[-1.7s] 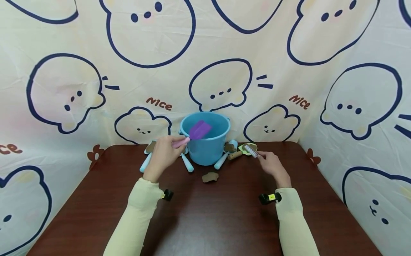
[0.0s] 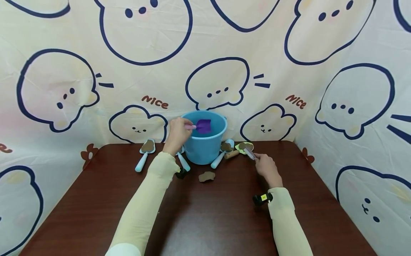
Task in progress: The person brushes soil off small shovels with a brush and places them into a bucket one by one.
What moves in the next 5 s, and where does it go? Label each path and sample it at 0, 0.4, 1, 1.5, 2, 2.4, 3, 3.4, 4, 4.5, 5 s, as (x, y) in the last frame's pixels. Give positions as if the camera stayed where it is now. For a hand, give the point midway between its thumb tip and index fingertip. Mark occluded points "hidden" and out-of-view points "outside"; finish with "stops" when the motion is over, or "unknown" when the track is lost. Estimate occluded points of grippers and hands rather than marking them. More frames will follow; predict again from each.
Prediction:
purple shovel with pink handle: (198, 127) (199, 128) (199, 130) (197, 133) (191, 128) (190, 128) stops
left hand: (188, 126) (190, 127) (190, 128) (190, 129) (191, 128) (191, 127) (178, 123) (156, 146) (142, 162) (140, 165) (140, 166)

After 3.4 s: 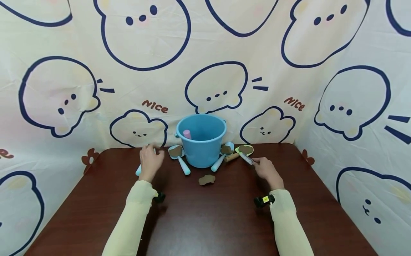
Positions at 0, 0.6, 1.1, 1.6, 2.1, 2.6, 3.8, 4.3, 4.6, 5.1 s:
pink scrub brush: (247, 159) (247, 159) (247, 161) (247, 161) (247, 161) (246, 161) (242, 149) (223, 157) (211, 159) (197, 165)
light blue shovel: (139, 169) (146, 157) (146, 159) (145, 159) (153, 159) (162, 162) (184, 170) (193, 172) (194, 172) (190, 172)
flat brown soil piece: (148, 150) (148, 150) (149, 153) (148, 152) (159, 155) (169, 159) (193, 164) (202, 168) (203, 168) (207, 162)
left hand: (156, 149) (143, 166) (141, 169) (141, 170) (143, 170) (152, 171) (174, 174) (182, 176) (185, 175) (185, 174)
right hand: (249, 161) (249, 162) (249, 162) (247, 162) (247, 162) (247, 162) (243, 150) (224, 159) (212, 162) (198, 170)

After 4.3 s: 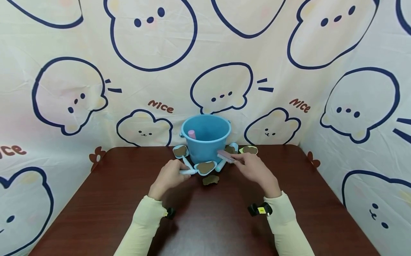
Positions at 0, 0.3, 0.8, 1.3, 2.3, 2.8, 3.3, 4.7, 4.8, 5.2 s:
pink scrub brush: (227, 157) (215, 159) (202, 164) (204, 165) (203, 162) (203, 164) (206, 163) (203, 165) (205, 164) (210, 161)
flat brown soil piece: (206, 168) (208, 168) (211, 162) (211, 164) (202, 168) (211, 163) (214, 162) (213, 162) (215, 162) (217, 167)
right hand: (228, 159) (216, 162) (202, 170) (205, 170) (203, 169) (203, 170) (207, 169) (203, 171) (205, 171) (210, 169)

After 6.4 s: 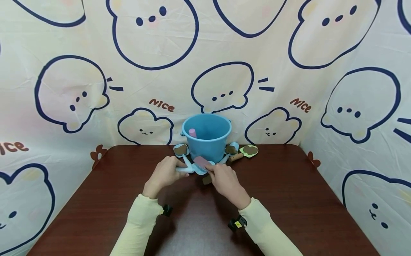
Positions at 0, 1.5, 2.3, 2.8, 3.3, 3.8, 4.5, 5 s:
pink scrub brush: (202, 164) (199, 165) (209, 161) (200, 163) (210, 162) (218, 162) (215, 170) (202, 173)
right hand: (202, 169) (200, 170) (208, 166) (200, 169) (209, 166) (218, 164) (217, 174) (208, 177)

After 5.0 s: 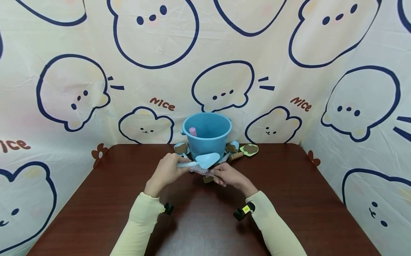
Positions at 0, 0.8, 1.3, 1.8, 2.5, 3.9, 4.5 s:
pink scrub brush: (202, 171) (218, 163) (217, 164) (201, 170) (213, 166) (209, 169) (222, 161)
right hand: (208, 176) (219, 167) (220, 168) (207, 174) (216, 170) (214, 171) (224, 165)

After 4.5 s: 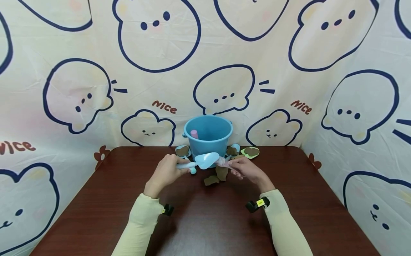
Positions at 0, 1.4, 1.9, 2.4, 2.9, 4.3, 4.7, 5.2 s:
pink scrub brush: (223, 163) (248, 153) (252, 154) (252, 153) (252, 154) (250, 156) stops
light blue shovel: (199, 163) (200, 163) (200, 157) (201, 152) (198, 144) (202, 135) (195, 133) (197, 132)
left hand: (186, 168) (187, 167) (187, 162) (187, 158) (188, 149) (194, 134) (196, 132) (197, 129)
right hand: (225, 167) (251, 158) (255, 156) (256, 156) (256, 157) (254, 159) stops

